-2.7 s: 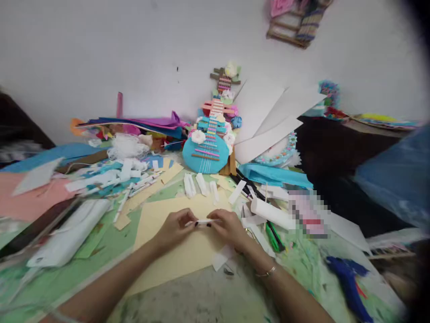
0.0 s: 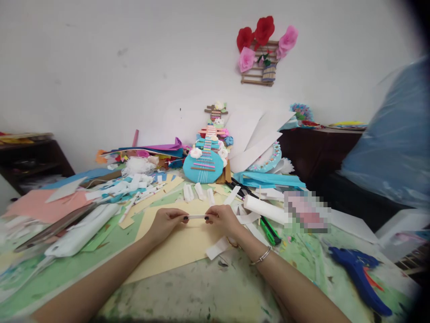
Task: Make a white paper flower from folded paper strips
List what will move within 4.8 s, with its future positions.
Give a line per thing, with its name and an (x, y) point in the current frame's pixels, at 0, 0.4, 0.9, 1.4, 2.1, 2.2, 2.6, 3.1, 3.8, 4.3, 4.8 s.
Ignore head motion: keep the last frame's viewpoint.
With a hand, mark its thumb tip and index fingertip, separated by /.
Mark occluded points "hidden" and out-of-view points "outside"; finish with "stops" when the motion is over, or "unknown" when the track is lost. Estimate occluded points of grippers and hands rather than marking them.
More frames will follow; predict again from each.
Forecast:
folded white paper strip: (196, 217) (196, 220) (197, 220) (196, 219) (196, 219) (195, 218) (194, 223) (193, 224) (182, 213) (180, 207) (180, 209)
folded white paper strip: (210, 196) (210, 196) (210, 196) (210, 196) (210, 196) (210, 196) (210, 196) (210, 196) (211, 198) (188, 204) (191, 206)
left hand: (187, 216)/(190, 219) (192, 221)/(195, 212) (192, 221)/(195, 224) (189, 221)/(193, 223) (189, 220)/(192, 221) (189, 221)/(192, 221) (190, 224)/(194, 225) (187, 223)/(193, 219) (186, 208)/(187, 214) (182, 208)/(186, 212) (182, 210)/(185, 212)
right hand: (210, 217)/(204, 220) (209, 218)/(202, 221) (207, 218)/(201, 220) (210, 217)/(201, 219) (208, 217)/(202, 218) (202, 221)/(197, 214) (202, 222)/(195, 225) (208, 224)/(192, 223) (217, 203)/(216, 205) (195, 211)/(195, 214) (196, 214)/(197, 216)

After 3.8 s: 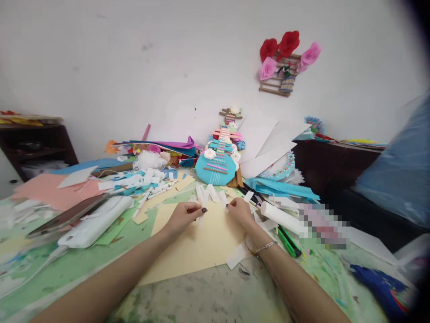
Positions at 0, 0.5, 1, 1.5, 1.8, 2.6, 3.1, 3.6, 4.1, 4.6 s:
folded white paper strip: (202, 214) (200, 206) (202, 209) (203, 212) (203, 212) (204, 213) (210, 212) (208, 224) stops
folded white paper strip: (224, 200) (207, 205) (209, 207) (206, 209) (204, 212) (204, 213) (210, 212) (208, 224) stops
left hand: (208, 209)/(206, 214) (204, 208)/(205, 213) (205, 210)/(207, 212) (205, 211)/(206, 214) (205, 213)/(205, 217) (208, 213)/(204, 213) (205, 217)/(205, 218) (200, 223)/(205, 223) (198, 222)/(202, 221) (194, 220)/(197, 220)
right hand: (231, 206)/(230, 208) (216, 213)/(216, 216) (217, 215)/(218, 218) (214, 218)/(213, 221) (211, 220)/(211, 222) (211, 222)/(203, 221) (222, 212)/(220, 198) (218, 223)/(212, 223) (219, 226)/(212, 225) (223, 225)/(216, 223)

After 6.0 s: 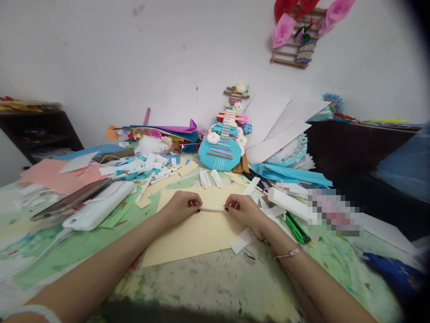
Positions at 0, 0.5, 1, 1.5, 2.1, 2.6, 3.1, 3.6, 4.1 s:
right hand: (231, 209)/(226, 210) (230, 209)/(226, 210) (231, 210)/(227, 211) (230, 211)/(226, 212) (223, 212)/(216, 209) (224, 211)/(219, 213) (222, 213)/(214, 210) (221, 212)/(214, 211) (214, 213)/(210, 214)

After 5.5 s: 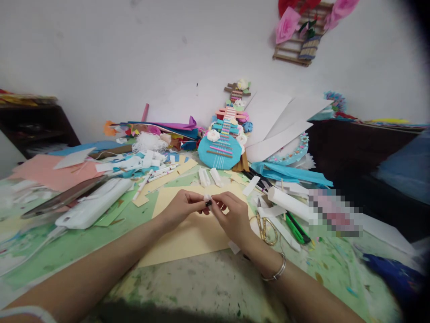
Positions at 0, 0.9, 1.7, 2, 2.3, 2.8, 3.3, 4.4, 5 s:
folded white paper strip: (208, 202) (211, 205) (211, 215) (212, 220) (214, 217) (210, 214) (213, 213) (206, 193) (211, 194)
folded white paper strip: (208, 202) (212, 205) (221, 203) (223, 200) (224, 200) (214, 213) (215, 213) (206, 193) (211, 194)
left hand: (210, 203)/(211, 210) (208, 197)/(212, 199) (213, 211)/(219, 202) (209, 215)/(216, 199) (212, 208)/(213, 200) (208, 203)/(207, 198) (211, 203)/(211, 198) (203, 192)/(201, 188) (203, 191)/(200, 189)
right hand: (214, 201)/(210, 202) (217, 202)/(212, 201) (223, 196)/(219, 198) (226, 191)/(223, 194) (226, 190)/(225, 193) (213, 208)/(211, 209) (214, 206)/(214, 209) (217, 198)/(220, 198) (225, 194)/(223, 192)

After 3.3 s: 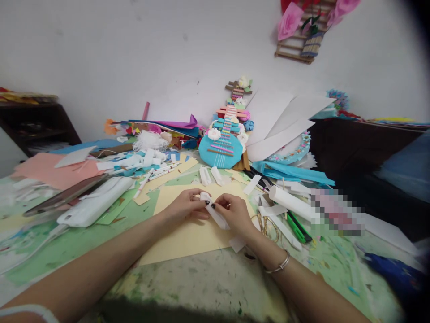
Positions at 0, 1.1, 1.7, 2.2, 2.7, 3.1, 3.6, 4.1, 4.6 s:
folded white paper strip: (214, 212) (207, 192) (212, 193) (212, 194) (214, 194) (214, 195) (214, 196) (208, 197) (206, 196)
folded white paper strip: (216, 212) (207, 192) (212, 193) (212, 194) (214, 194) (214, 195) (214, 196) (208, 197) (206, 196)
left hand: (212, 202)/(212, 197) (204, 190)/(202, 187) (204, 189)/(201, 187) (203, 190)/(197, 189) (203, 190)/(201, 188) (204, 191)/(204, 189) (201, 192)/(205, 195) (204, 190)/(205, 185) (208, 196)/(209, 200)
right hand: (216, 205)/(215, 208) (218, 197)/(221, 197) (226, 193)/(224, 191) (227, 193)/(227, 192) (227, 193)/(225, 190) (231, 194)/(230, 191) (232, 195)/(229, 197) (215, 209)/(215, 208) (211, 207)/(211, 207)

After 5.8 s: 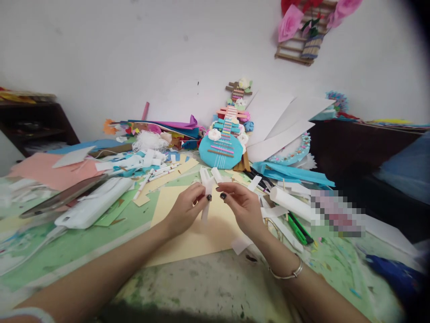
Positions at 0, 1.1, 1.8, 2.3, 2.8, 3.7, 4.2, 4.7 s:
folded white paper strip: (208, 199) (200, 197) (191, 196) (187, 194) (193, 194) (194, 197) stops
folded white paper strip: (208, 199) (200, 197) (191, 196) (187, 194) (193, 194) (194, 197) stops
folded white paper strip: (217, 175) (217, 175) (217, 175) (215, 171) (210, 202) (218, 210) stops
left hand: (210, 196)/(207, 205) (205, 188)/(214, 197) (196, 189)/(202, 187) (193, 188)/(196, 187) (209, 195)/(201, 201) (215, 198)/(210, 203) (215, 202)/(212, 205) (218, 204)/(215, 204)
right hand: (224, 193)/(218, 186) (205, 213)/(211, 209) (221, 178)/(222, 179) (220, 174)/(221, 174) (214, 201)/(216, 201) (239, 189)/(239, 186) (222, 200)/(221, 200) (217, 201)/(216, 200)

